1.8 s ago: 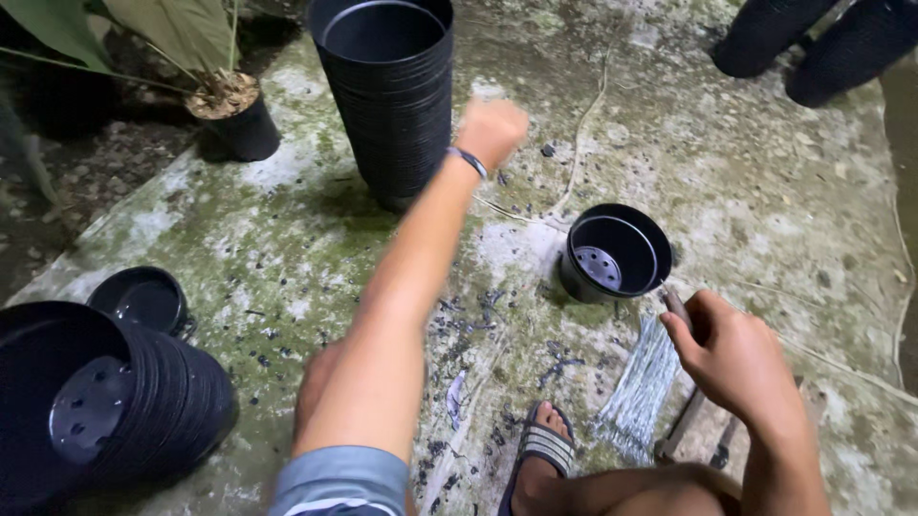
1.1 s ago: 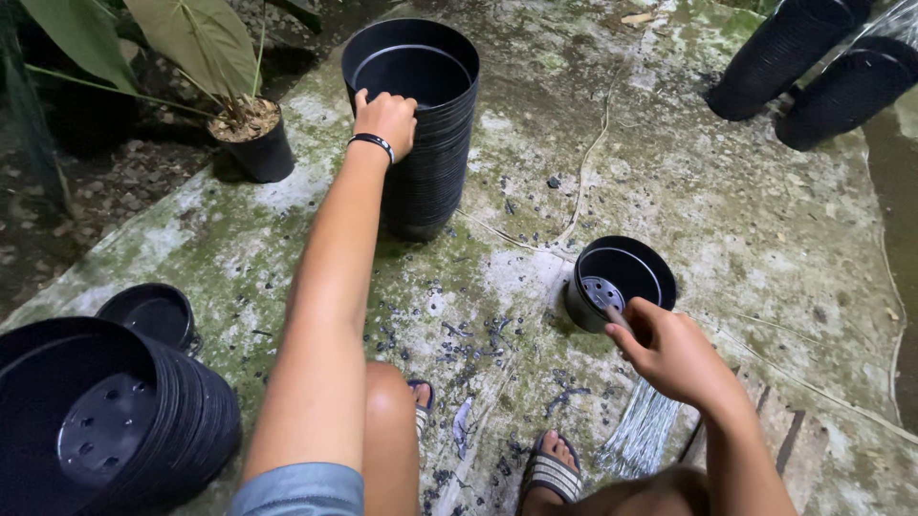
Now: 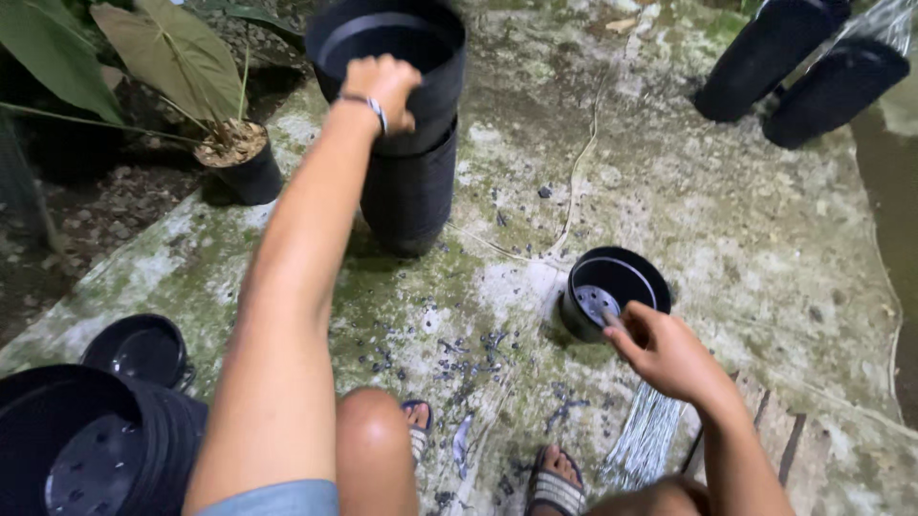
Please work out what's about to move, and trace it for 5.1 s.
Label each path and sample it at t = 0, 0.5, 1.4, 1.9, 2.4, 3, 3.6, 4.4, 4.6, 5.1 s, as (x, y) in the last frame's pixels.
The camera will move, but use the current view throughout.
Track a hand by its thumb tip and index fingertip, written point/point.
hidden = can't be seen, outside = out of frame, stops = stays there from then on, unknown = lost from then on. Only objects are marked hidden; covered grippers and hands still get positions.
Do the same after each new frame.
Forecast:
black plastic plant pot: (387, 60) (521, 118) (498, 296) (494, 297) (526, 290) (553, 311) (527, 288) (536, 302) stops
short stack of black pots: (394, 122) (550, 235) (516, 323) (515, 334) (533, 402) stops
small pointed hand tool: (612, 320) (674, 323) (702, 312) (691, 310) (659, 308) (623, 305) (642, 302) (584, 307) stops
left hand: (410, 128)/(415, 86) (486, 149)/(505, 111) (504, 355)/(507, 335) (497, 351)/(500, 342) (533, 300)/(539, 263) (528, 322)/(532, 275) (521, 314)/(525, 283) stops
right hand: (608, 332)/(630, 340) (666, 318)/(674, 330) (698, 325)/(702, 332) (683, 322)/(690, 329) (649, 313)/(648, 302) (606, 311)/(612, 305) (634, 299)/(636, 272) (582, 309)/(573, 280) stops

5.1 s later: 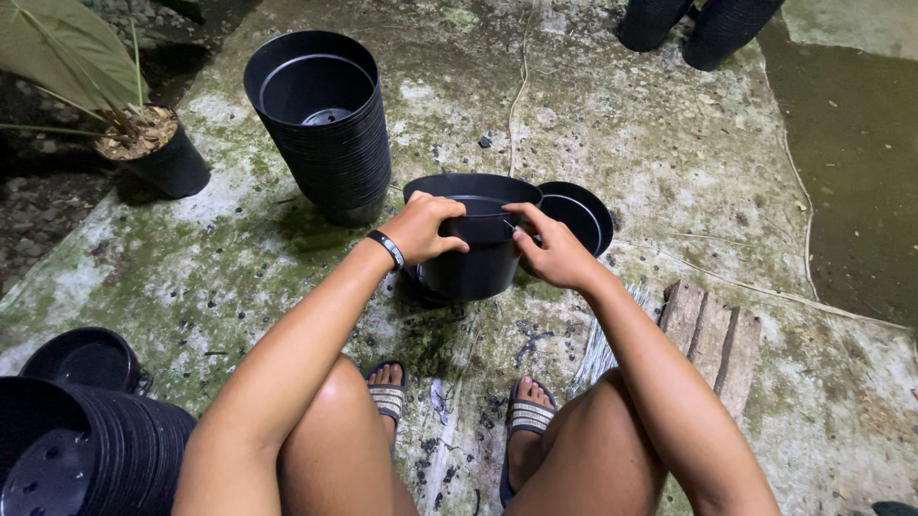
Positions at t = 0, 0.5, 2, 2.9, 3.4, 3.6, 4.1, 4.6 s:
black plastic plant pot: (473, 234) (476, 201) (477, 113) (448, 124) (450, 170) (454, 163) (414, 189) (469, 190)
small pointed hand tool: (518, 229) (510, 221) (513, 196) (501, 192) (501, 200) (500, 203) (499, 210) (515, 224)
left hand: (465, 251)/(462, 218) (492, 236)/(481, 214) (489, 198)/(494, 202) (476, 193)/(481, 196) (480, 208)/(479, 195) (479, 215)/(477, 203) (465, 204)/(456, 192) (495, 232)/(486, 218)
right hand: (515, 233)/(506, 209) (507, 231)/(510, 206) (506, 201)/(517, 186) (500, 195)/(505, 198) (493, 199)/(498, 201) (497, 214)/(506, 217) (503, 226)/(516, 220) (508, 233)/(504, 208)

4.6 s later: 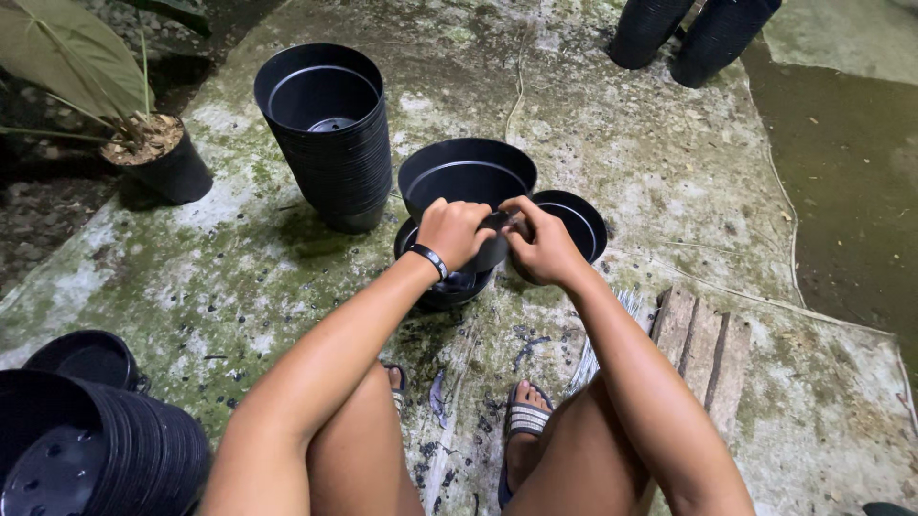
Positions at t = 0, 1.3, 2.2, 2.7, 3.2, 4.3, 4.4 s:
black plastic plant pot: (468, 193) (476, 219) (466, 254) (471, 251) (472, 248) (483, 189) (486, 171)
small pointed hand tool: (512, 225) (621, 211) (513, 231) (530, 225) stops
left hand: (493, 234)/(484, 221) (444, 251)/(448, 244) (479, 255)/(471, 228) (383, 186)/(396, 183) (404, 177)/(415, 186) (477, 241)/(476, 223) (476, 237)/(475, 223)
right hand: (506, 234)/(502, 211) (599, 207)/(610, 182) (500, 238)/(507, 227) (515, 233)/(522, 234) (518, 231)/(526, 230) (524, 226)/(528, 220) (525, 224)/(529, 216)

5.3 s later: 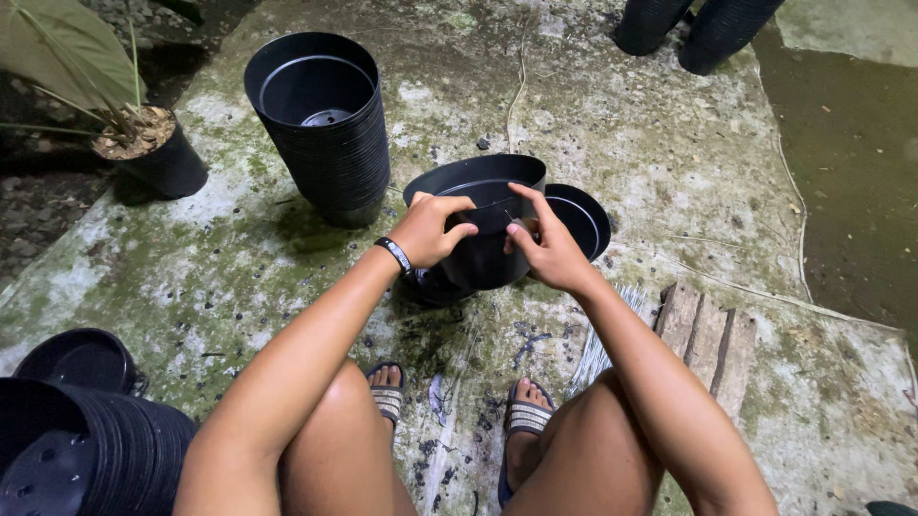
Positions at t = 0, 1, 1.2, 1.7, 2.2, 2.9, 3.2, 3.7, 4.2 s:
black plastic plant pot: (476, 219) (473, 218) (473, 218) (463, 207) (463, 178) (467, 149) (464, 145) (473, 130) (474, 130)
small pointed hand tool: (518, 225) (515, 226) (515, 227) (508, 233) (508, 220) (515, 212) (513, 211) (519, 209) (515, 204)
left hand: (474, 232)/(473, 215) (472, 233)/(473, 215) (472, 234)/(473, 215) (467, 234)/(473, 221) (470, 229)/(478, 222) (474, 225)/(490, 218) (473, 223)/(491, 217) (479, 219)/(489, 217) (468, 213)/(487, 205)
right hand: (510, 231)/(511, 187) (507, 233)/(506, 192) (506, 233)/(505, 191) (496, 236)/(497, 209) (499, 228)/(506, 210) (506, 218)/(514, 203) (505, 215)/(514, 202) stops

